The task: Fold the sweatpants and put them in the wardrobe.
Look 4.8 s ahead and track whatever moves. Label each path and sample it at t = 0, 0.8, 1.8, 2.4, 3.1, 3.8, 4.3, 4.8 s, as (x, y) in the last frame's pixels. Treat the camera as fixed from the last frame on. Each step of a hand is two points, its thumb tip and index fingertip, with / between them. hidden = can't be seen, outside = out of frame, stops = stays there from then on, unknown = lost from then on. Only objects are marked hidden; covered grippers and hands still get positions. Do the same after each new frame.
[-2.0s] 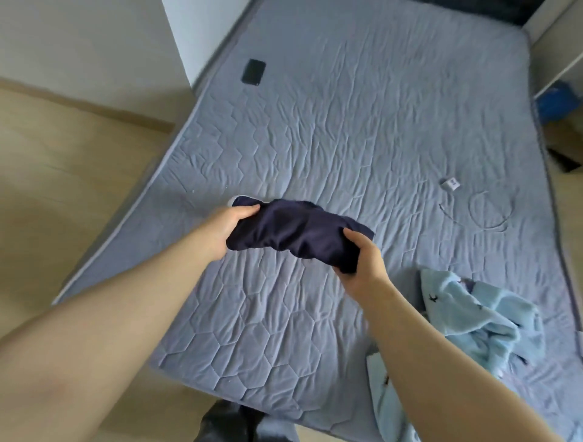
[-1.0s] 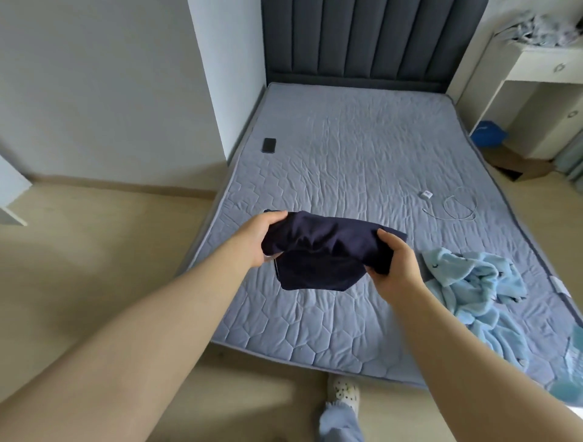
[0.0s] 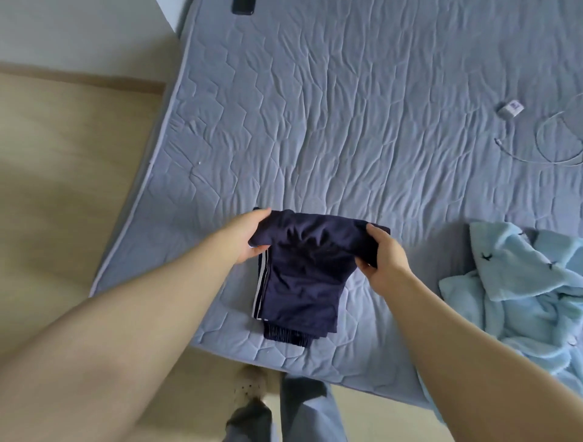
navy sweatpants with white stripe: (308, 269) (305, 304) (301, 300) (292, 298) outside hidden hidden hidden
left hand: (271, 211)/(272, 218) (265, 328)/(250, 313) (261, 258)/(266, 274) (264, 275)/(262, 279) outside unknown
right hand: (362, 228)/(364, 232) (327, 342)/(333, 336) (331, 280)/(331, 291) (321, 275)/(326, 287) outside unknown

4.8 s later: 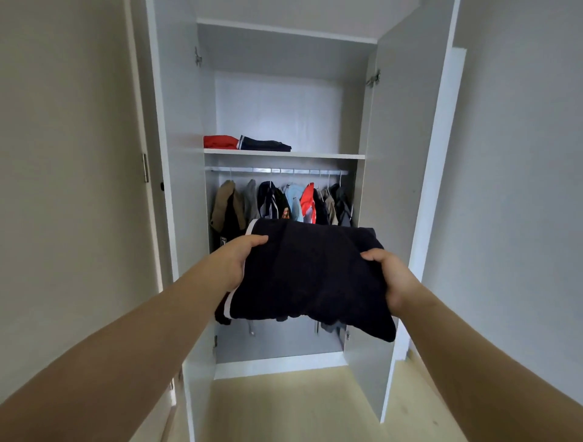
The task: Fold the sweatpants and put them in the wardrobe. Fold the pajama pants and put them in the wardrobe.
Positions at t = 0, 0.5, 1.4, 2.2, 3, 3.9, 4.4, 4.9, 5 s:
navy sweatpants with white stripe: (312, 275) (303, 198) (270, 126) (265, 139) (266, 140) (264, 139) (264, 139) hidden hidden
left hand: (273, 241)/(272, 252) (279, 175)/(276, 181) (248, 113)/(254, 115) (244, 133)/(244, 132) (253, 133)/(254, 137) (261, 158)/(266, 158) (288, 235)/(293, 232) (303, 340)/(310, 337) (312, 367)/(320, 367)
right hand: (356, 258)/(346, 255) (330, 189)/(324, 188) (290, 122)/(286, 123) (282, 138)/(281, 141) (280, 141)/(282, 137) (286, 163)/(284, 161) (304, 234)/(302, 232) (323, 347)/(320, 344) (335, 383)/(332, 378)

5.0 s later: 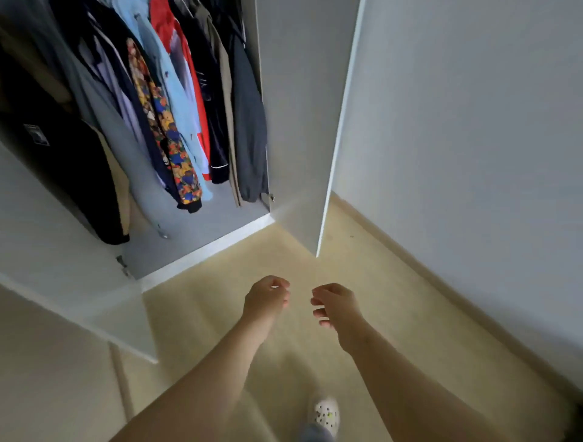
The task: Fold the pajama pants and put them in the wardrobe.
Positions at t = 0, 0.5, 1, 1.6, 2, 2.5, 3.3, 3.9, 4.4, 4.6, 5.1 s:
left hand: (280, 292)/(291, 289) outside unknown
right hand: (315, 298)/(312, 297) outside unknown

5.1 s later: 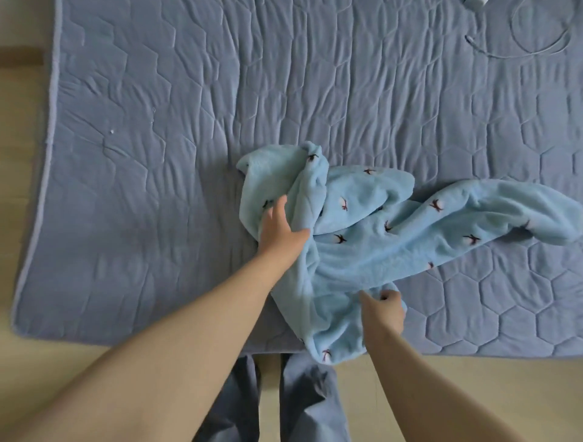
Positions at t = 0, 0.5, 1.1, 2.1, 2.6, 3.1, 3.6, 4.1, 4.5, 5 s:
light blue fleece pajama pants: (355, 242) (346, 246) (292, 165) hidden hidden hidden hidden hidden hidden hidden
left hand: (307, 226)/(283, 192) (321, 296)/(312, 250) outside unknown
right hand: (364, 292)/(376, 289) (348, 301)/(354, 304) outside unknown

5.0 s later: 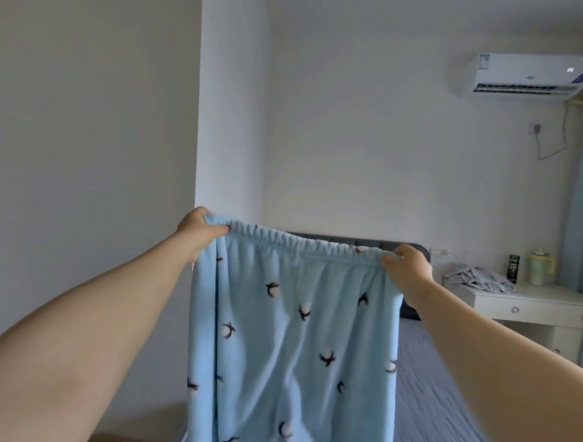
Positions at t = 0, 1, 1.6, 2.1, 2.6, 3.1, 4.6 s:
light blue fleece pajama pants: (293, 346) (313, 352) (294, 345) (295, 348) (293, 353) (310, 329) (331, 315)
left hand: (228, 225)/(216, 220) (329, 243)/(321, 226) (282, 231)/(294, 206) (267, 232)/(278, 219) (251, 247)/(247, 240) (276, 194)/(278, 187) (277, 179)/(284, 185)
right hand: (389, 258)/(391, 261) (337, 226)/(322, 233) (336, 264)/(336, 258) (310, 252)/(322, 236) (326, 264)/(328, 255) (366, 206)/(361, 214) (379, 208)/(390, 201)

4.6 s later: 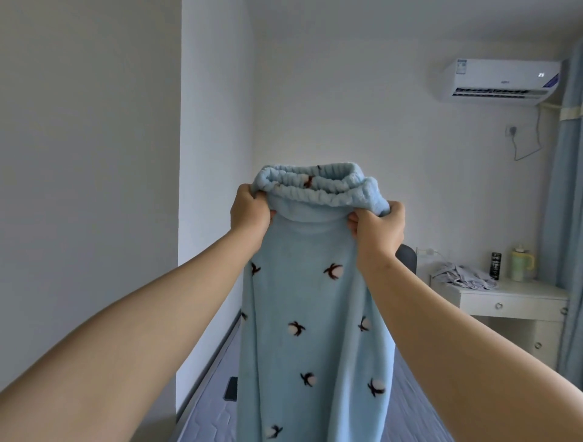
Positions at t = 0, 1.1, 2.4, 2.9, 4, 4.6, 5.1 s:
light blue fleece pajama pants: (314, 324) (319, 315) outside outside outside outside outside
left hand: (256, 187)/(263, 192) (263, 170)/(270, 178) outside outside outside outside outside
right hand: (359, 214)/(369, 207) (382, 199)/(388, 194) outside outside outside outside outside

